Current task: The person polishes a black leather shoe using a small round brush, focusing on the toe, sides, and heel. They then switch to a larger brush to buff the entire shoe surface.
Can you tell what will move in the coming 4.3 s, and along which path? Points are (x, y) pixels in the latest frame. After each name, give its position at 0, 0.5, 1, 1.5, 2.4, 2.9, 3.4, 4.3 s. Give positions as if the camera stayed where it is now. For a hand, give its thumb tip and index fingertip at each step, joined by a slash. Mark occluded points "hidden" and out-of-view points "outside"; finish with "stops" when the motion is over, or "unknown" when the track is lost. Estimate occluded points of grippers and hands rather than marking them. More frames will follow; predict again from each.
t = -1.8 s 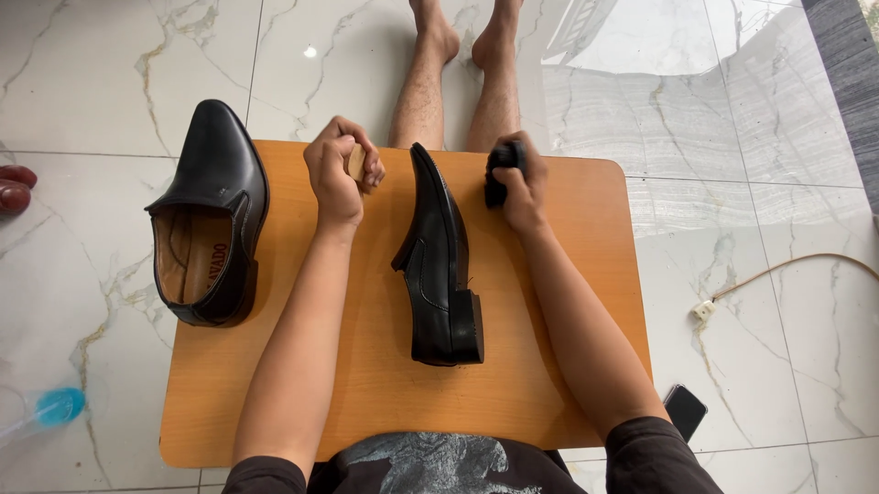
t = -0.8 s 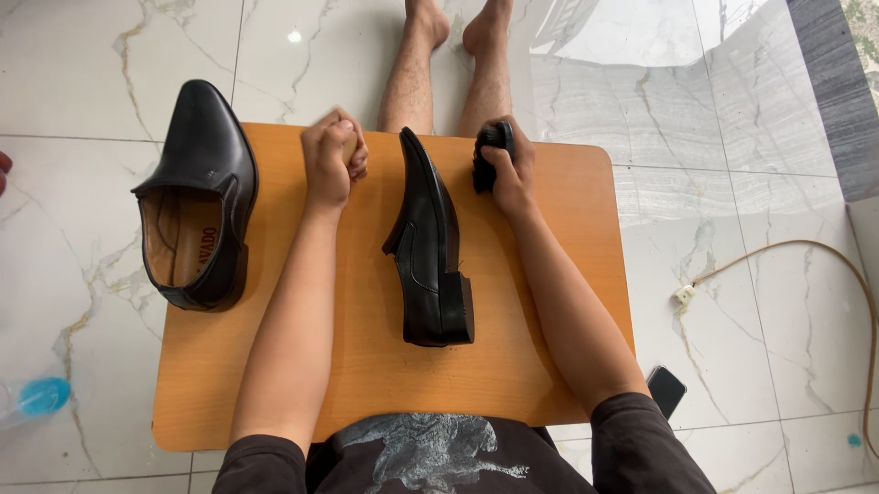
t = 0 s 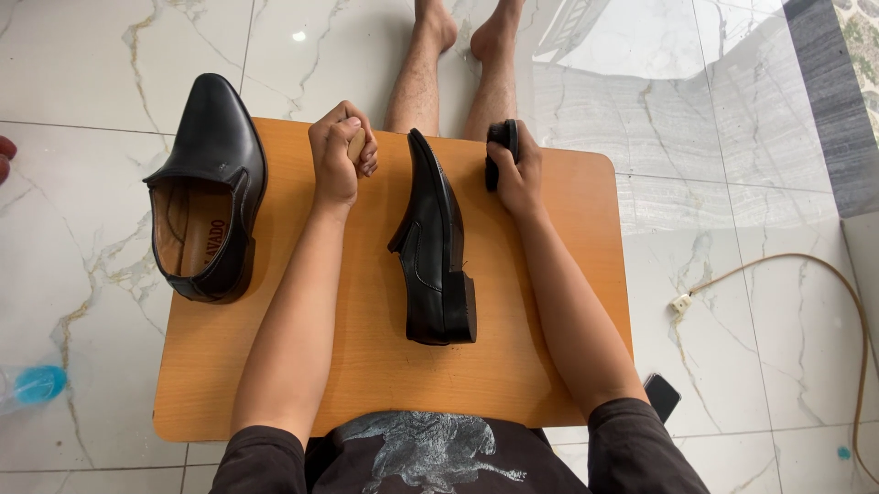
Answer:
small round wooden-handled brush: (357, 144) (362, 142) (356, 143) (353, 143) (348, 144) (356, 142) (354, 127) (340, 133)
large black oval shoe brush: (500, 151) (496, 153) (511, 149) (503, 148) (509, 150) (509, 147) (498, 150) (462, 147)
left hand: (354, 122)/(363, 140) (353, 120)/(362, 142) (349, 114)/(359, 140) (349, 117)/(358, 143) (345, 120)/(355, 140) (351, 123)/(364, 131) (371, 133)/(357, 113) (356, 142)/(339, 119)
right hand: (504, 144)/(501, 135) (492, 146)/(493, 134) (507, 146)/(510, 125) (511, 139)/(519, 118) (512, 134)/(516, 123) (521, 131)/(519, 114) (518, 128)/(512, 112) (474, 126)/(470, 116)

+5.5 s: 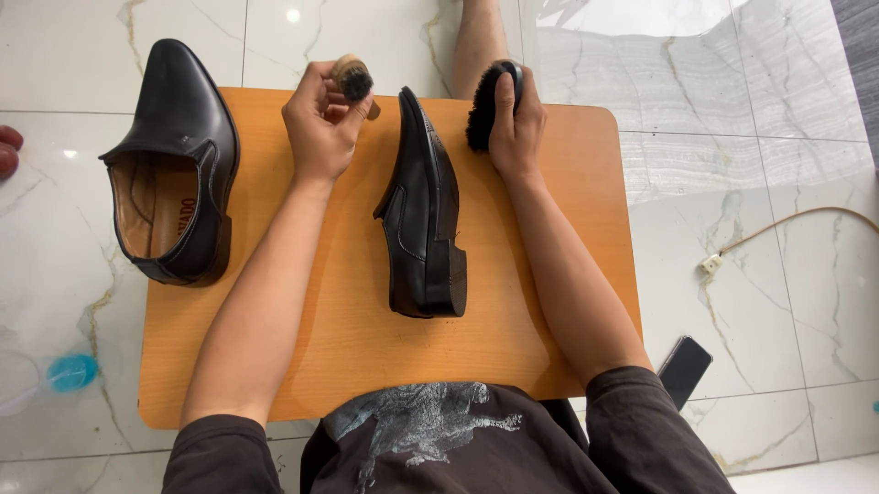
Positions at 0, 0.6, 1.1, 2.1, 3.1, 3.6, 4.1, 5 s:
large black oval shoe brush: (490, 104) (493, 106) (492, 100) (485, 103) (496, 90) (503, 90) (490, 102) (489, 99)
left hand: (371, 87)/(357, 80) (379, 90)/(361, 88) (379, 90)/(363, 82) (371, 82)/(357, 82) (388, 95)/(370, 108) (386, 92)/(372, 98) (381, 86)/(370, 90) (386, 93)/(372, 100)
right hand: (508, 71)/(497, 73) (513, 77)/(496, 74) (505, 77)/(494, 68) (505, 75)/(497, 74) (523, 69)/(512, 69) (534, 70)/(525, 67) (520, 68)/(512, 77) (521, 69)/(513, 73)

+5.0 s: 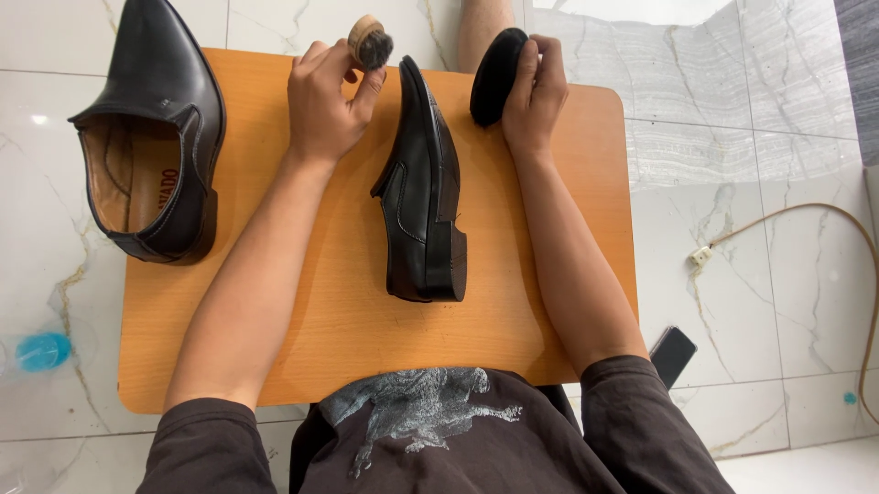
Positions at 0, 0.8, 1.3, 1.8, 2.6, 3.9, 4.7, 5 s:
small round wooden-handled brush: (369, 44) (372, 49) (365, 41) (358, 49) (377, 62) (366, 49) stops
large black oval shoe brush: (496, 75) (501, 75) (501, 75) (509, 76) (524, 66) (504, 64) stops
left hand: (388, 63)/(373, 71) (382, 62)/(370, 76) (382, 57)/(373, 70) (372, 65)/(360, 61) (404, 67)/(386, 56) (384, 57)/(371, 59) (380, 58)/(367, 67) (378, 57)/(365, 64)
right hand: (532, 45)/(522, 49) (537, 45)/(526, 50) (543, 41)/(531, 48) (560, 40)/(544, 43) (520, 52)/(530, 31) (490, 50)/(504, 36) (500, 51)/(517, 33) (498, 48)/(514, 38)

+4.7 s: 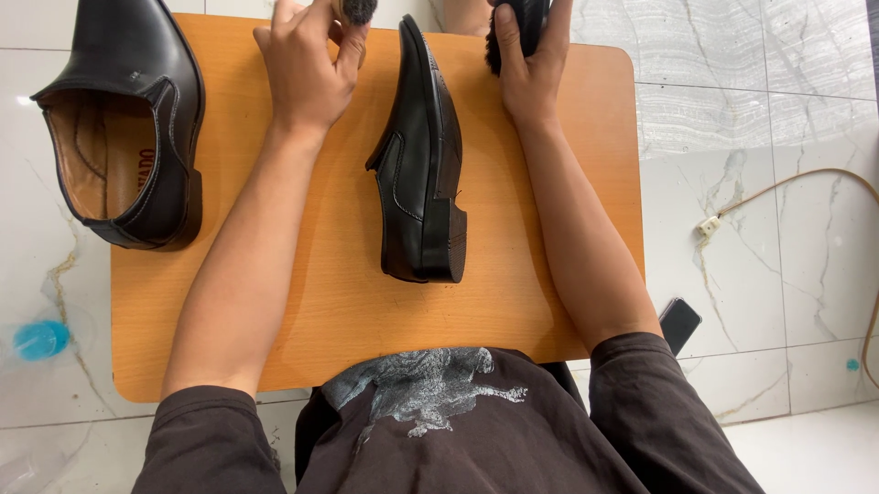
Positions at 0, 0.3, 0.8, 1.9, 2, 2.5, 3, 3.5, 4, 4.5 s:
right hand: (501, 7)/outside (499, 4)/outside (502, 5)/outside (484, 11)/outside (489, 9)/outside (494, 6)/outside (492, 5)/outside (491, 7)/(507, 1) (503, 6)/(519, 4) (487, 8)/(501, 10)

